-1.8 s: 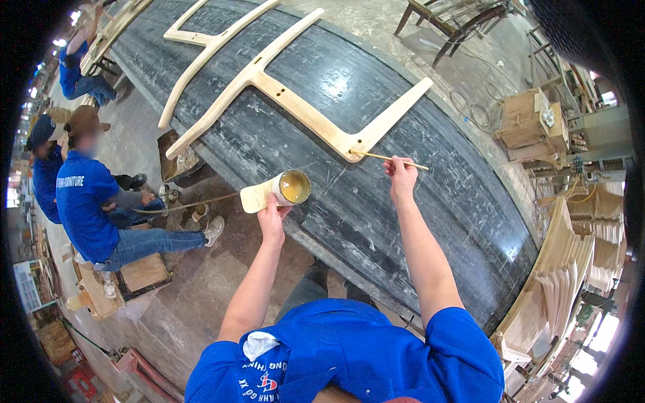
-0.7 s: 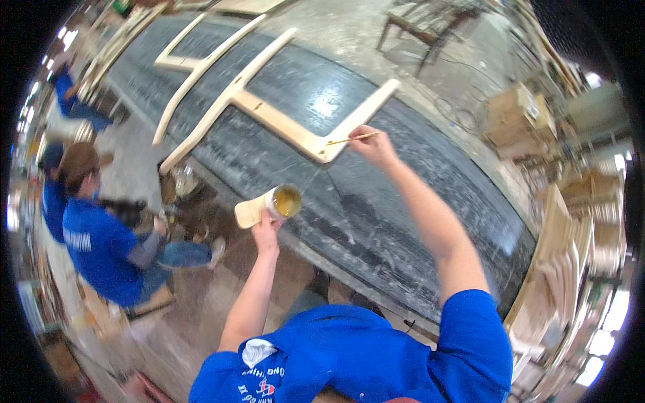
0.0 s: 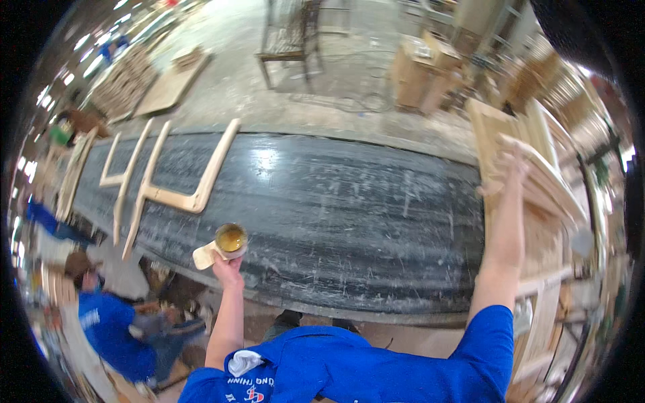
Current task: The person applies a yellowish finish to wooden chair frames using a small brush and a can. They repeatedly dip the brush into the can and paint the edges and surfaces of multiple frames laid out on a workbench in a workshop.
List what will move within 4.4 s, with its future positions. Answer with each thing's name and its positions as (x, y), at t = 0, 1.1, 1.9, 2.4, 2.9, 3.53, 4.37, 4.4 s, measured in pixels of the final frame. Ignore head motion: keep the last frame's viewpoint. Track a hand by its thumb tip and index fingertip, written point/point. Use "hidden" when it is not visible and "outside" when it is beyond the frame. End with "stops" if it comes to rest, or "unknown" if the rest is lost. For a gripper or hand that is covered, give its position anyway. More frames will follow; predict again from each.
small can with wooden paddle handle: (226, 243) (240, 288) (244, 296) (299, 259) (273, 243) (270, 228) (272, 251) (270, 253)
thin wooden brush stick: hidden hidden (465, 312) (382, 257) (368, 235) (329, 226) (325, 211) (324, 212)
pale wooden chair side frame: hidden (527, 183) (364, 227) stops
left hand: (211, 250)/(220, 243) (222, 294)/(229, 283) (229, 303)/(229, 289) (279, 260)/(280, 247) (256, 245)/(257, 232) (254, 229)/(263, 225) (259, 254)/(266, 251) (258, 256)/(264, 253)
right hand: (515, 148)/(514, 153) (538, 312)/(533, 304) (470, 293)/(467, 295) (382, 261)/(377, 258) (366, 238)/(360, 235) (341, 219)/(336, 222) (322, 208)/(329, 211) (320, 209)/(328, 211)

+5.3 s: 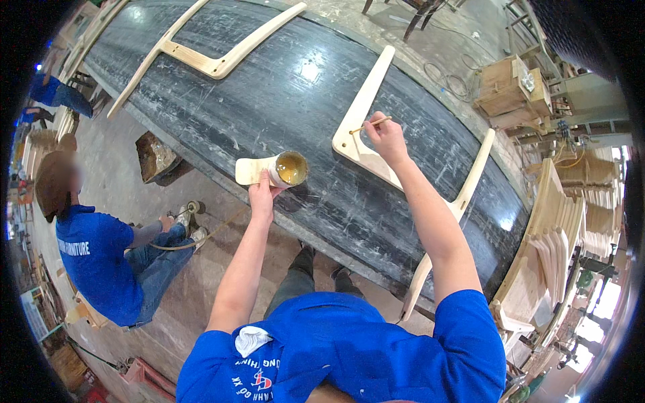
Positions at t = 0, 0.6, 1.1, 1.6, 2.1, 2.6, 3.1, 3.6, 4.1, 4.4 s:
small can with wooden paddle handle: (280, 170) (288, 165) (297, 152) (410, 190) (470, 205) (420, 183) (413, 183) (369, 197) (363, 206) (364, 209)
thin wooden brush stick: (370, 125) (365, 134) (381, 152) (483, 227) (508, 252) (471, 214) (461, 204) (454, 199) (453, 192) (448, 190)
left hand: (264, 169)/(270, 166) (272, 164)/(278, 160) (284, 153)/(288, 149) (390, 193)/(390, 175) (458, 220)/(455, 193) (409, 184)/(409, 175) (403, 180)/(404, 181) (359, 200)/(359, 196) (352, 210)/(354, 207) (353, 213)/(355, 210)
right hand: (366, 123)/(374, 126) (362, 133)/(369, 136) (380, 153)/(383, 152) (479, 228)/(478, 225) (509, 253)/(506, 252) (480, 216)/(477, 216) (472, 202)/(466, 209) (453, 198)/(455, 200) (451, 191)/(454, 192) (444, 189)/(448, 191)

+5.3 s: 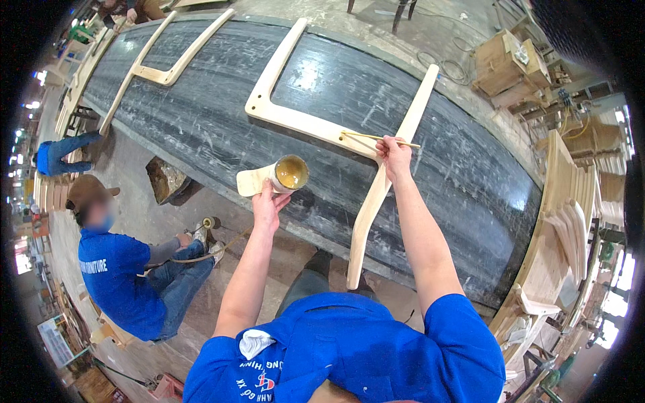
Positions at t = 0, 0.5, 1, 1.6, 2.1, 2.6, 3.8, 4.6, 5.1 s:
small can with wooden paddle handle: (280, 175) (284, 179) (285, 182) (336, 136) (442, 140) (476, 145) (359, 151) (363, 200) (365, 200)
thin wooden brush stick: (381, 139) (380, 145) (351, 131) (404, 140) (511, 188) (523, 198) (446, 145) (412, 138) (417, 131)
left hand: (266, 178)/(275, 178) (269, 182)/(276, 180) (270, 185)/(277, 181) (321, 139)/(323, 129) (422, 157)/(417, 125) (466, 164)/(455, 137) (349, 154)/(355, 155) (349, 203)/(356, 200) (352, 204)/(359, 201)
right hand: (386, 135)/(387, 138) (384, 139)/(384, 142) (355, 131)/(350, 133) (405, 139)/(402, 141) (514, 193)/(510, 188) (527, 199)/(523, 199) (449, 142)/(449, 148) (410, 138)/(415, 138) (414, 127)/(420, 130)

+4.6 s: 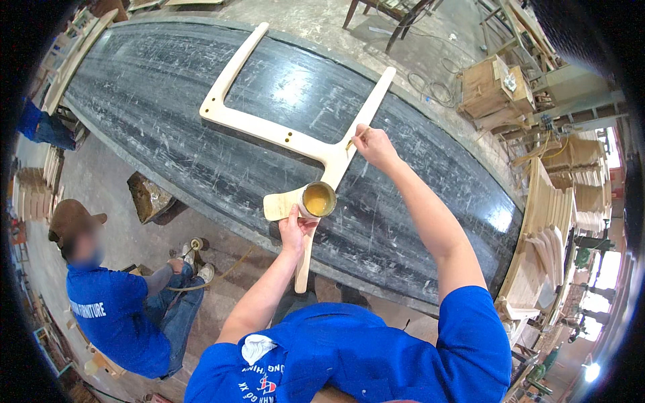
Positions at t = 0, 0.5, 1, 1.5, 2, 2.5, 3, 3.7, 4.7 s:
small can with wooden paddle handle: (308, 201) (311, 202) (304, 198) (374, 249) (495, 326) (498, 368) (494, 370) (491, 304) (462, 315)
thin wooden brush stick: (358, 137) (363, 130) (383, 139) (443, 267) (511, 335) (502, 377) (499, 387) (518, 351) (548, 308)
pale wooden chair side frame: (516, 332) (516, 332) (516, 332) (516, 332) (516, 332) (516, 332) (516, 332) (516, 332) (533, 287)
left hand: (294, 204)/(302, 202) (296, 205)/(305, 203) (288, 199)/(298, 197) (361, 243)/(360, 236) (505, 341)/(493, 322) (490, 393)/(488, 371) (494, 382)/(496, 365) (496, 308)/(494, 297) (459, 330)/(453, 314)
right hand: (355, 137)/(360, 137) (360, 126)/(367, 129) (382, 145)/(383, 145) (449, 266)/(444, 263) (512, 334)/(515, 333) (500, 376)/(503, 378) (496, 385)/(499, 390) (517, 352)/(523, 350) (533, 309)/(542, 305)

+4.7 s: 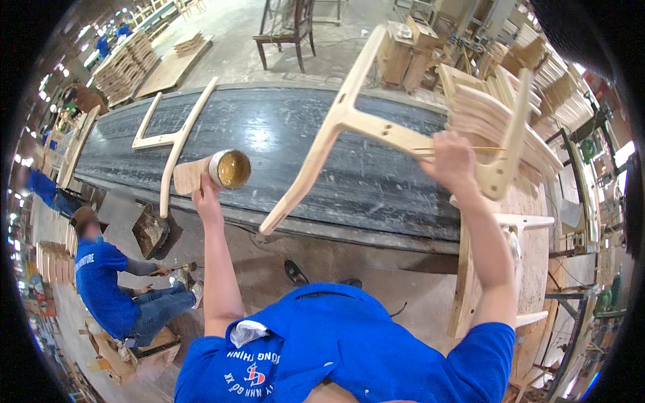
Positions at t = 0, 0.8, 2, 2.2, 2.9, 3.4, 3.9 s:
small can with wooden paddle handle: (221, 171) (202, 132) (126, 226) (121, 221) (122, 204) (149, 199) (231, 115)
thin wooden brush stick: (459, 149) (269, 119) (335, 132) (338, 133) (345, 137) (349, 140) (341, 80)
pale wooden chair side frame: (413, 143) (282, 145) (321, 104) (357, 70) (383, 72) (348, 151) (347, 169)
left hand: (202, 175)/(210, 172) (185, 131)/(195, 129) (119, 238)/(121, 232) (114, 233)/(117, 227) (115, 218)/(119, 212) (139, 209)/(147, 203) (212, 113)/(220, 115)
right hand: (427, 163)/(439, 149) (276, 111)/(275, 112) (311, 108)/(323, 102) (350, 51)/(350, 50) (371, 45)/(374, 46) (332, 152)/(334, 137) (348, 72)/(343, 80)

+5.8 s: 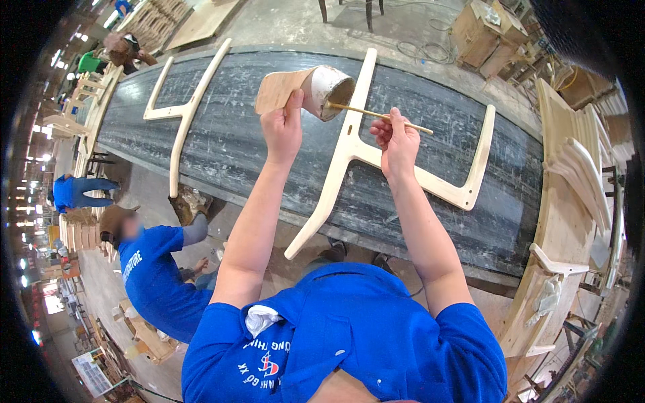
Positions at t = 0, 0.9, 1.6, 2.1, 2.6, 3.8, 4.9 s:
small can with wooden paddle handle: (316, 92) (329, 128) (315, 147) (311, 172) (310, 170) (456, 195) (355, 232)
thin wooden brush stick: (381, 117) (384, 126) (373, 113) (350, 117) (352, 115) (539, 214) (482, 224)
left hand: (297, 92)/(302, 93) (315, 125)/(325, 129) (302, 149)/(310, 150) (298, 175)/(309, 174) (297, 174)/(307, 172) (437, 226)/(424, 188) (318, 265)/(313, 233)
right hand: (397, 109)/(388, 119) (395, 121)/(394, 125) (370, 111)/(373, 115) (347, 119)/(354, 119) (352, 114)/(358, 113) (540, 217)/(537, 210) (494, 225)/(492, 219)

